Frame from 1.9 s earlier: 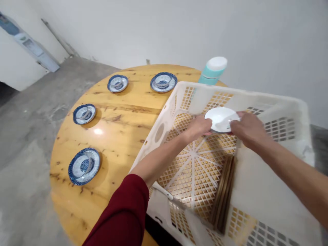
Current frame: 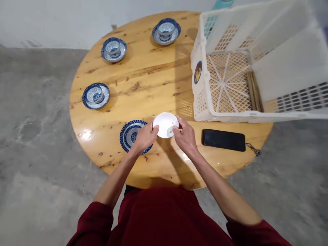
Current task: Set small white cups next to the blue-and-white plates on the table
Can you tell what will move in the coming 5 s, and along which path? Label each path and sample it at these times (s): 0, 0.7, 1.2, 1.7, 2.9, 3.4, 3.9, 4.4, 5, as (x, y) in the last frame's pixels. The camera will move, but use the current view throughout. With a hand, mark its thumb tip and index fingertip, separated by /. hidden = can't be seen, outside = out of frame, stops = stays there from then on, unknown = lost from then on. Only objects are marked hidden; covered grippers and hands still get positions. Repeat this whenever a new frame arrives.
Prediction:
small white cup with green motif: (166, 125) (125, 130) (138, 87) (141, 81) (165, 93) (168, 154) (168, 153) stops
left hand: (157, 126)/(157, 128) (116, 127)/(122, 128) (130, 89)/(133, 91) (133, 81)/(135, 86) (148, 95)/(154, 86) (157, 160)/(162, 151) (155, 159)/(159, 152) (156, 160)/(160, 154) (146, 163)/(150, 160)
right hand: (175, 127)/(172, 116) (129, 132)/(136, 122) (143, 90)/(143, 83) (145, 83)/(146, 80) (174, 97)/(175, 96) (177, 155)/(178, 153) (176, 155)/(178, 153) (176, 155)/(176, 153) (183, 158)/(183, 158)

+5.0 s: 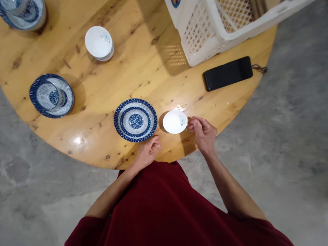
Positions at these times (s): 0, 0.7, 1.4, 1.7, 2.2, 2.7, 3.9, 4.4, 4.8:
small white cup with green motif: (98, 42) (98, 42) (98, 42) (98, 42) (98, 42) (101, 51) (93, 121) (96, 119) (96, 117)
left hand: (159, 145)/(160, 139) (86, 175)/(94, 163) (65, 168)/(77, 154) (71, 155)/(83, 144) (63, 88)/(73, 82) (83, 48)/(92, 45) (75, 129)/(86, 117) (80, 128)/(90, 119) (81, 127)/(90, 119)
right hand: (196, 120)/(191, 119) (133, 167)/(139, 153) (109, 170)/(120, 155) (117, 166)/(126, 152) (106, 105)/(112, 100) unknown

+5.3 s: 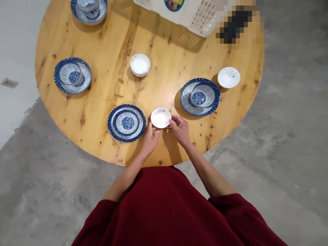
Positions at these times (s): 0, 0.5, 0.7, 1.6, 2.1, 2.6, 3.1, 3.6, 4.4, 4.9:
left hand: (159, 131)/(154, 121) (159, 132)/(154, 121) (159, 133)/(155, 123) (129, 168)/(128, 162) (82, 181)/(90, 170) (57, 169)/(69, 159) (44, 125)/(60, 122) (45, 77)/(61, 79) (106, 50)/(115, 53) (130, 58)/(138, 59)
right hand: (170, 120)/(168, 118) (170, 120)/(167, 116) (169, 121)/(168, 116) (167, 148)/(164, 142) (121, 166)/(128, 153) (92, 168)/(98, 160) (72, 135)/(87, 134) (77, 94)/(91, 96) (131, 84)/(140, 87) (138, 75)/(143, 74)

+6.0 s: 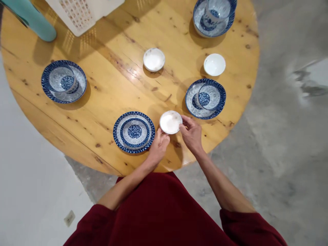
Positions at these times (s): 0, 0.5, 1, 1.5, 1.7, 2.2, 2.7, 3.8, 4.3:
small white floral cup: (154, 59) (154, 59) (154, 59) (154, 59) (154, 59) (154, 59) (139, 79) (75, 116) (75, 116)
left hand: (171, 136)/(169, 126) (169, 138)/(167, 130) (170, 137)/(168, 130) (171, 136)/(169, 130) (170, 137)/(168, 130) (167, 146)/(164, 140) (125, 134)/(129, 129) (90, 120)/(92, 113) (90, 120)/(94, 114)
right hand: (181, 125)/(177, 117) (176, 126)/(174, 118) (177, 122)/(174, 115) (177, 122)/(174, 114) (177, 122)/(174, 115) (163, 75)/(163, 74) (152, 82)/(150, 81) (107, 114)/(112, 115) (108, 114)/(111, 115)

